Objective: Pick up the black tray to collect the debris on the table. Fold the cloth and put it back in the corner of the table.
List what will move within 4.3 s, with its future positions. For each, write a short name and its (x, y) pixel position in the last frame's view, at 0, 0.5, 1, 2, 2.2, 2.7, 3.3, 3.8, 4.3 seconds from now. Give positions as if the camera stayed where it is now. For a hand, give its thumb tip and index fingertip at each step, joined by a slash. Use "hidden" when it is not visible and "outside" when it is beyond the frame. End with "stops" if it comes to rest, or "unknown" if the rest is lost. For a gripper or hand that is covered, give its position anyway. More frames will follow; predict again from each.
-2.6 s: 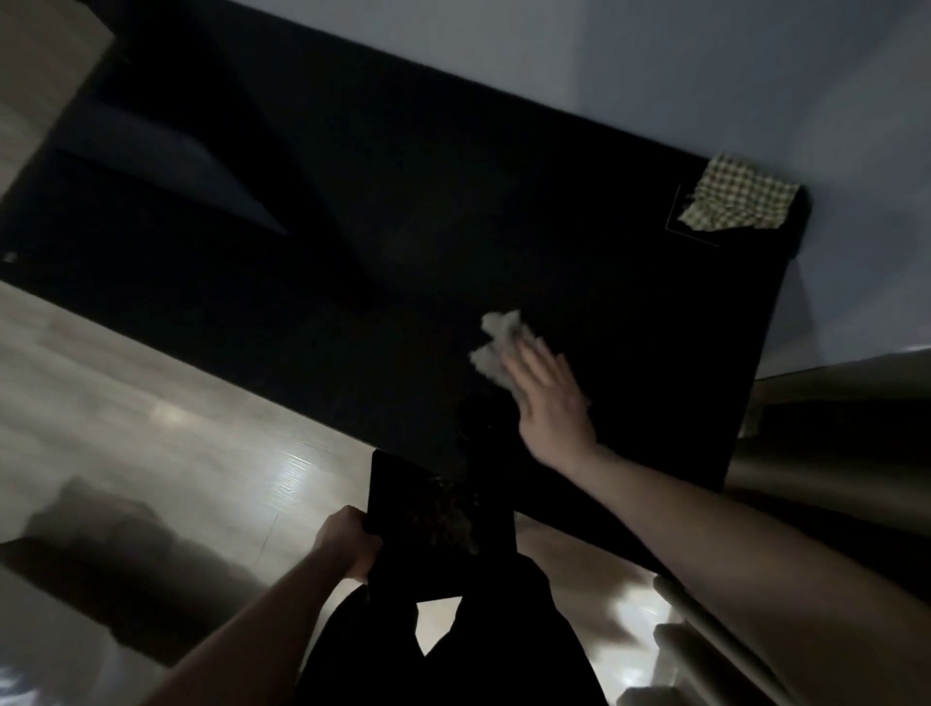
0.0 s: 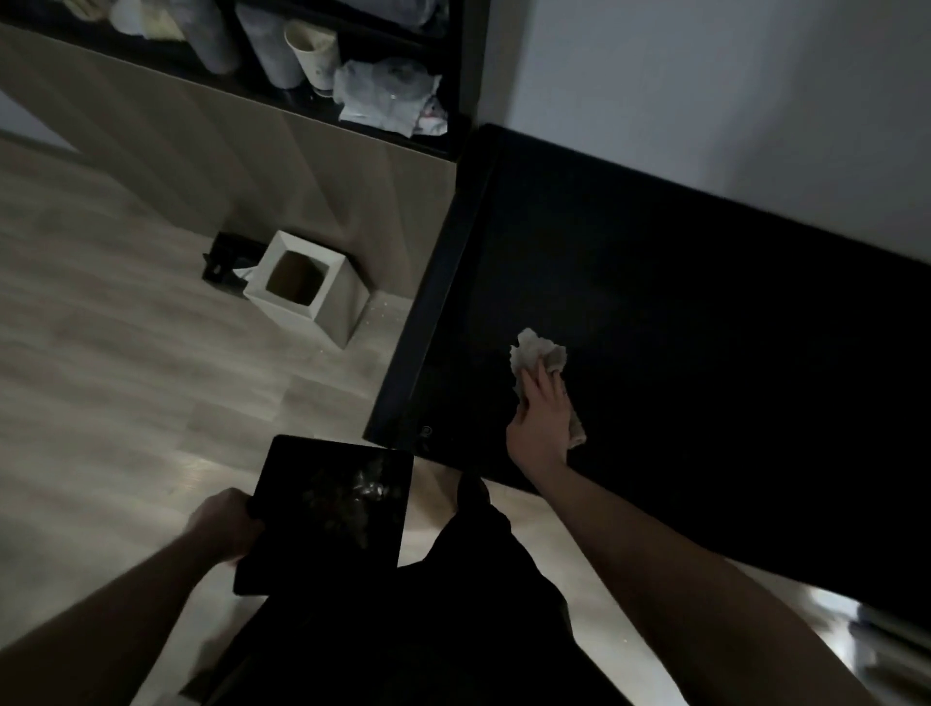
black tray: (329, 515) (272, 438) (304, 352) (381, 328) (381, 330) (366, 314) (366, 314) (366, 314) hidden
grey cloth with scalloped edges: (540, 367) (485, 378) (304, 319) (404, 333) (401, 335) (364, 307) (428, 434) (662, 593) (863, 601)
left hand: (255, 527)/(246, 526) (214, 417)/(206, 415) (242, 344)/(236, 353) (347, 325)/(344, 326) (348, 323)/(345, 319) (329, 310)/(339, 303) (420, 400)/(440, 393) (633, 570)/(645, 573) (877, 547)/(880, 552)
right hand: (523, 413)/(526, 368) (457, 419)/(475, 373) (318, 346)/(307, 320) (399, 346)/(409, 331) (391, 350)/(401, 331) (354, 322)/(364, 297) (425, 447)/(473, 426) (703, 614)/(708, 620) (922, 605)/(930, 620)

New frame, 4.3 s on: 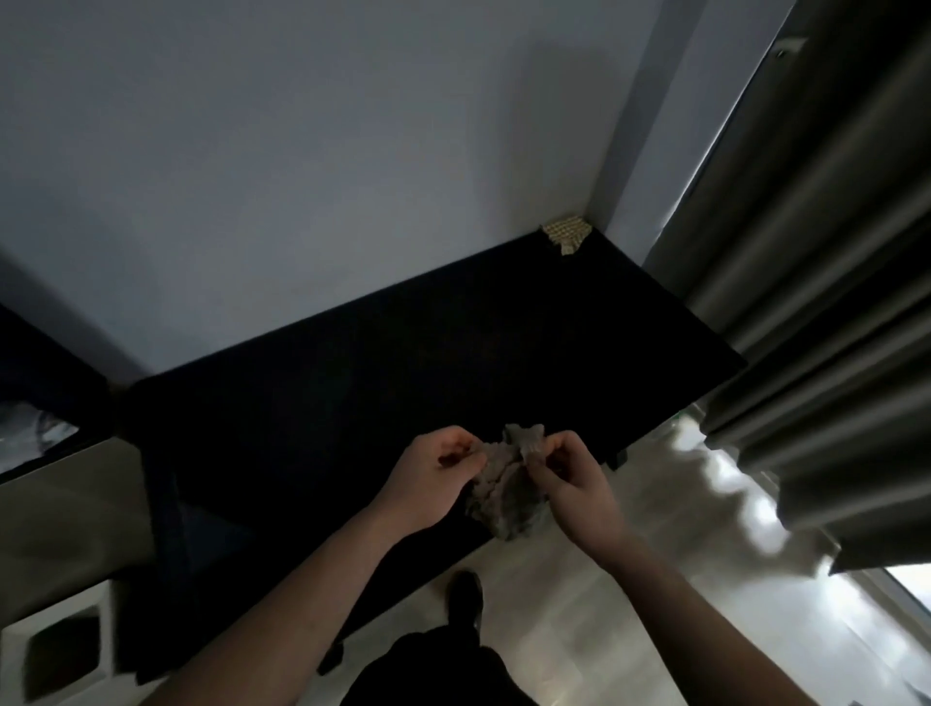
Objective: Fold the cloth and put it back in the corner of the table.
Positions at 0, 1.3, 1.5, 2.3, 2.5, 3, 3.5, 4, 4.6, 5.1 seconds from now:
grey cloth with scalloped edges: (508, 485) (602, 264) (618, 231) (618, 348) (611, 348) (596, 362) (566, 378) (577, 346) (593, 278) (596, 273)
yellow checkered cloth: (567, 233) (567, 233) (567, 233) (567, 233) (567, 233) (567, 233) (567, 233) (567, 233) (567, 233) (548, 247)
left hand: (484, 451)/(492, 450) (606, 214)/(611, 217) (604, 181)/(609, 184) (593, 364)/(602, 364) (570, 347)/(571, 349) (611, 374)/(587, 367) (576, 384)/(563, 382) (583, 348)/(577, 341) (584, 305)/(550, 291) (577, 336)/(541, 298)
right hand: (529, 457)/(536, 462) (626, 258)/(640, 255) (645, 221)/(648, 223) (682, 326)/(674, 323) (650, 303)/(637, 300) (635, 328)/(636, 328) (590, 349)/(579, 341) (599, 320)/(604, 314) (588, 245)/(592, 229) (559, 239)/(551, 241)

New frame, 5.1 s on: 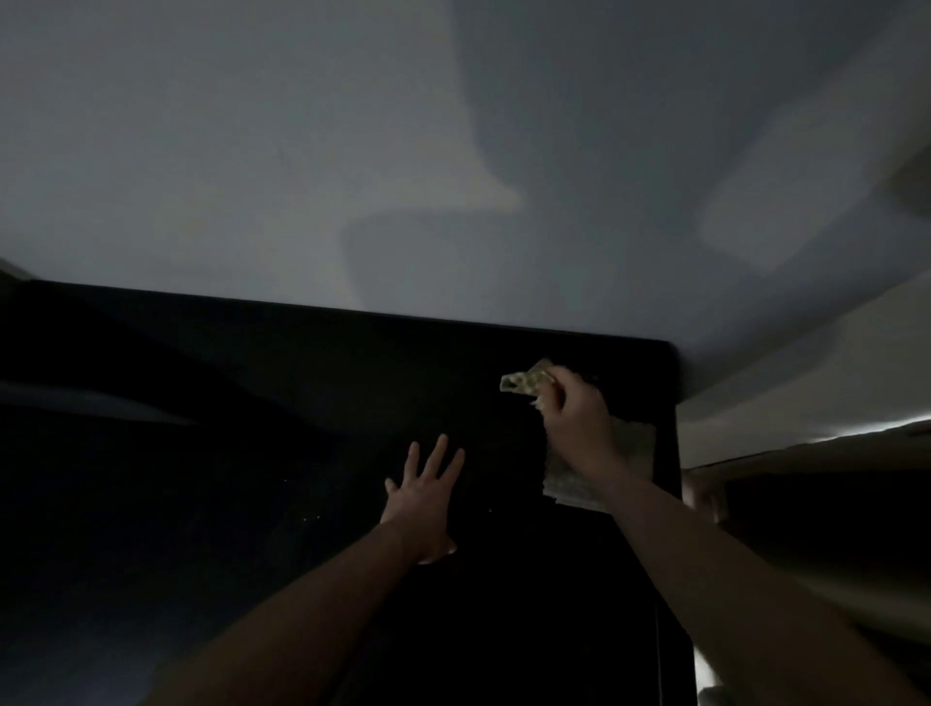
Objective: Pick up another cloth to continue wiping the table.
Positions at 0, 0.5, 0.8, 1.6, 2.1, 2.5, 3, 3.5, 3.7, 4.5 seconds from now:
yellow checkered cloth: (529, 383) (457, 540) (405, 536) (282, 536) (145, 503) outside (55, 312) outside outside (38, 423)
left hand: (452, 550)/(461, 450) (230, 623)/(242, 545) (31, 635)/(54, 562) outside outside outside outside outside stops
right hand: (546, 386)/(543, 376) (445, 553)/(478, 522) (374, 559)/(414, 522) (268, 573)/(294, 529) (102, 513)/(146, 485) outside (41, 325)/(54, 299) outside outside (23, 445)/(40, 407)

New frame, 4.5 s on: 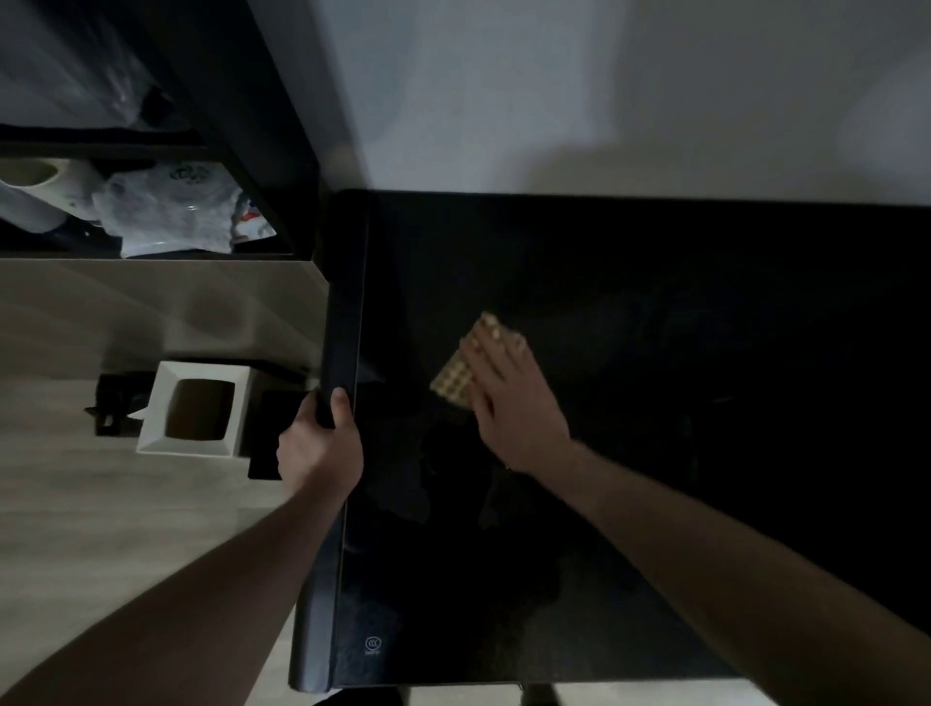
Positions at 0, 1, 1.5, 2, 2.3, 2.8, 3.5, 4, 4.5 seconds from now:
yellow checkered cloth: (468, 364) (622, 237) (586, 435) (642, 431) (679, 266) (645, 362) (715, 311) (713, 296) (728, 541)
left hand: (338, 389)/(327, 390) (337, 390)/(327, 400) (341, 394)/(330, 404) (358, 439)/(321, 404) (356, 436)/(319, 402) (357, 434)/(318, 402) (357, 435)/(316, 401) (358, 433)/(324, 400) (418, 405)/(337, 400)
right hand: (475, 391)/(469, 344) (619, 258)/(620, 217) (589, 469)/(574, 420) (664, 454)/(645, 415) (687, 287)/(676, 251) (649, 389)/(635, 346) (730, 331)/(721, 298) (712, 319)/(717, 275) (743, 560)/(710, 518)

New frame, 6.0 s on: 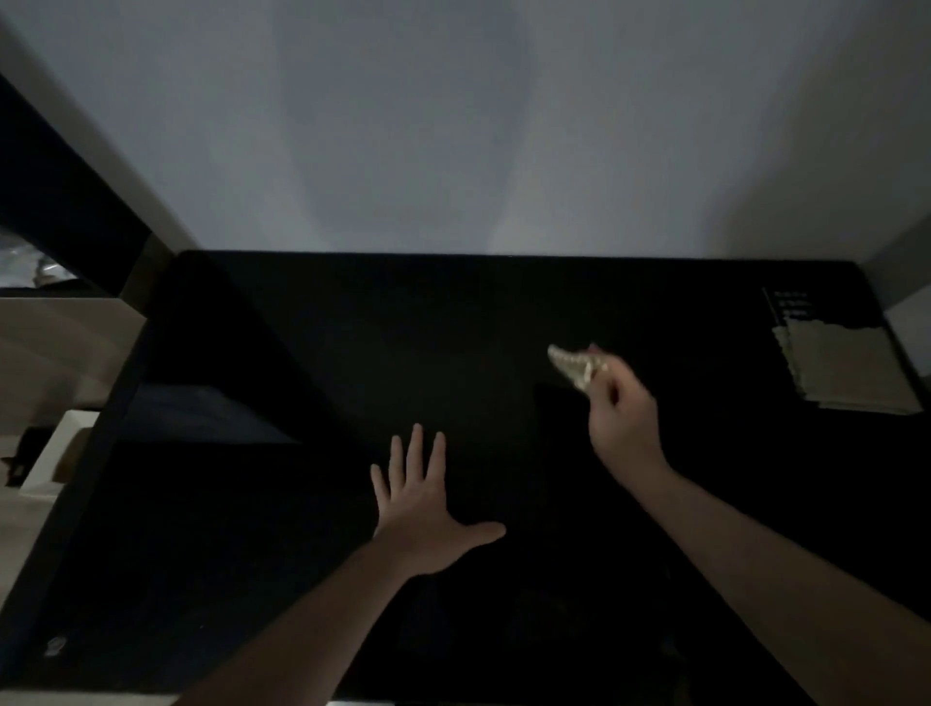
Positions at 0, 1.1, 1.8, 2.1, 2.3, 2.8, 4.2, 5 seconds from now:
yellow checkered cloth: (577, 368) (579, 554) (554, 338) (550, 522) (548, 655) (669, 353) (677, 305) (730, 637)
left hand: (504, 524)/(438, 426) (491, 493)/(439, 425) (469, 480)/(439, 429) stops
right hand: (595, 373)/(587, 353) (585, 570)/(556, 521) (550, 364)/(541, 327) (559, 558)/(529, 506) (559, 676)/(521, 657) (688, 379)/(678, 334) (692, 319)/(682, 289) (759, 674)/(709, 630)

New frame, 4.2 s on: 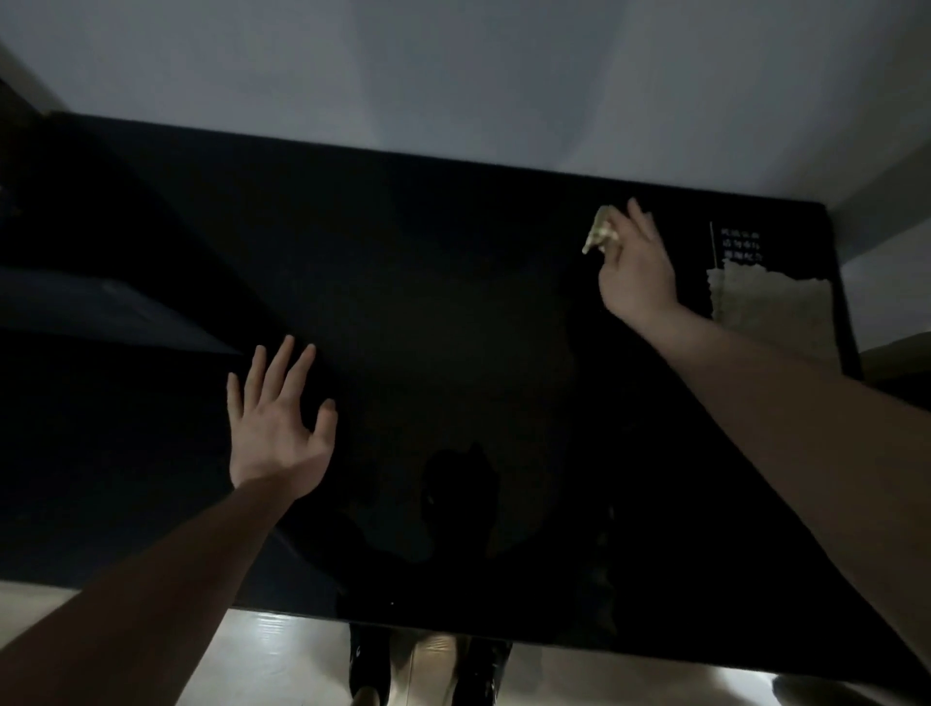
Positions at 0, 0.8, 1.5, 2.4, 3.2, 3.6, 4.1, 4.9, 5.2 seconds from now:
yellow checkered cloth: (601, 230) (561, 578) (638, 276) (689, 320) (680, 587) (728, 386) (697, 601) (828, 411) (825, 435)
right hand: (612, 248)/(610, 212) (579, 615)/(542, 570) (631, 307)/(633, 271) (704, 350)/(691, 302) (713, 631)/(678, 571) (736, 412)/(726, 368) (700, 655)/(666, 600) (779, 415)/(820, 386) (800, 460)/(817, 421)

